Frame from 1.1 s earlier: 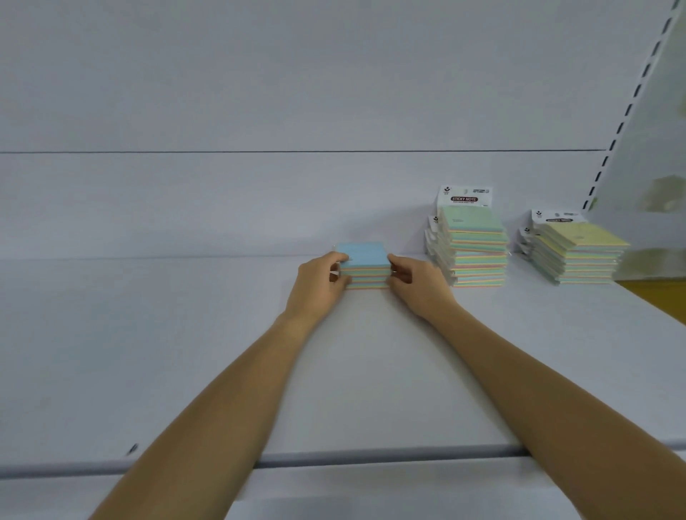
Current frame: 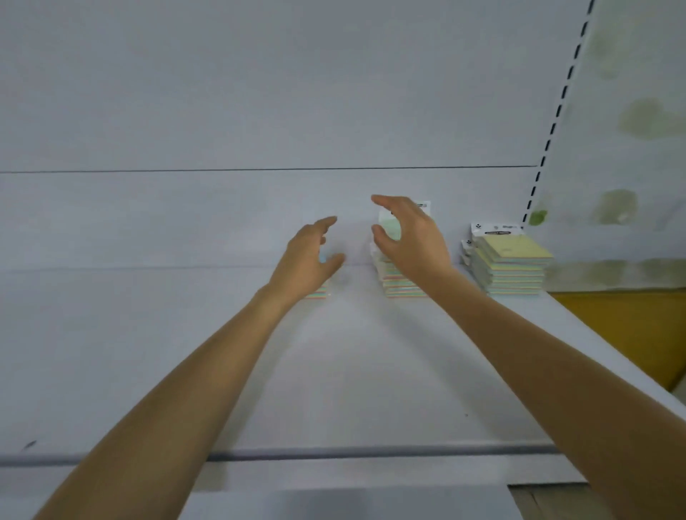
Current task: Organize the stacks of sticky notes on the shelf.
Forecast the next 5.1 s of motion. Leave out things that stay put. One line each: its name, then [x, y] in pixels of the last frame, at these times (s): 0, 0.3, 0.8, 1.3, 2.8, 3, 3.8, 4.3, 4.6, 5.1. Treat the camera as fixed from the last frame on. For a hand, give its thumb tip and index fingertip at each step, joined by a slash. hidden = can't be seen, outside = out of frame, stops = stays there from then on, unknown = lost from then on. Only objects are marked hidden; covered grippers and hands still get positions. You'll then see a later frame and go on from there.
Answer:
green-topped stack of sticky notes: [399, 261] [412, 254] stops
left hand: [343, 256]/[332, 218] [404, 262]/[394, 228] [401, 255]/[388, 233] [403, 267]/[393, 240] [403, 281]/[378, 249] [396, 279]/[389, 263] [399, 289]/[389, 268] [396, 292]/[385, 268] [399, 290]/[381, 266] [395, 285]/[383, 265]
right hand: [376, 226]/[373, 197] [421, 262]/[424, 235] [425, 259]/[425, 236] [432, 262]/[427, 237] [421, 276]/[435, 242] [426, 276]/[422, 261] [429, 287]/[427, 265] [432, 291]/[429, 276] [430, 287]/[429, 273] [433, 284]/[430, 271]

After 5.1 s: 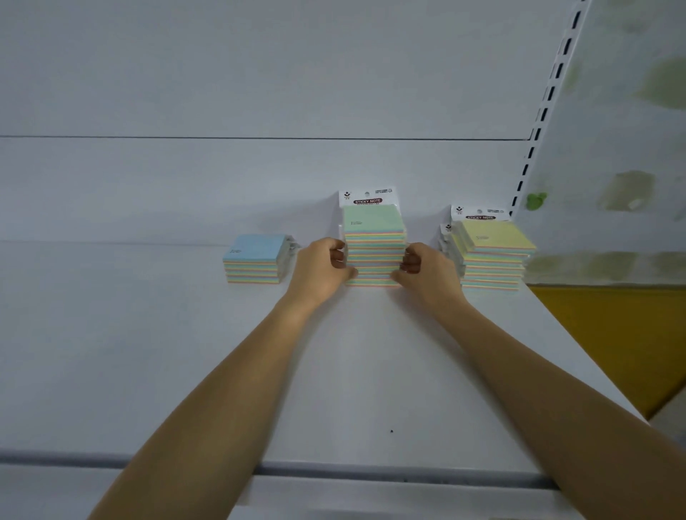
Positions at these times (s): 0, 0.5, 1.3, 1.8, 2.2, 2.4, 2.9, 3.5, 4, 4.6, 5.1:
left hand: [354, 272]/[345, 249] [357, 268]/[341, 244] [349, 233]/[346, 222] [352, 269]/[345, 250] [391, 219]/[384, 186] [470, 257]/[456, 236] [470, 256]/[468, 249] [479, 247]/[469, 239] [477, 275]/[465, 258] [467, 278]/[461, 267] [468, 261]/[457, 245]
right hand: [396, 273]/[396, 259] [394, 264]/[396, 247] [397, 248]/[399, 229] [392, 274]/[395, 266] [486, 200]/[490, 165] [523, 241]/[538, 214] [516, 265]/[516, 238] [529, 254]/[524, 236] [509, 285]/[505, 269] [517, 287]/[504, 275] [520, 264]/[509, 243]

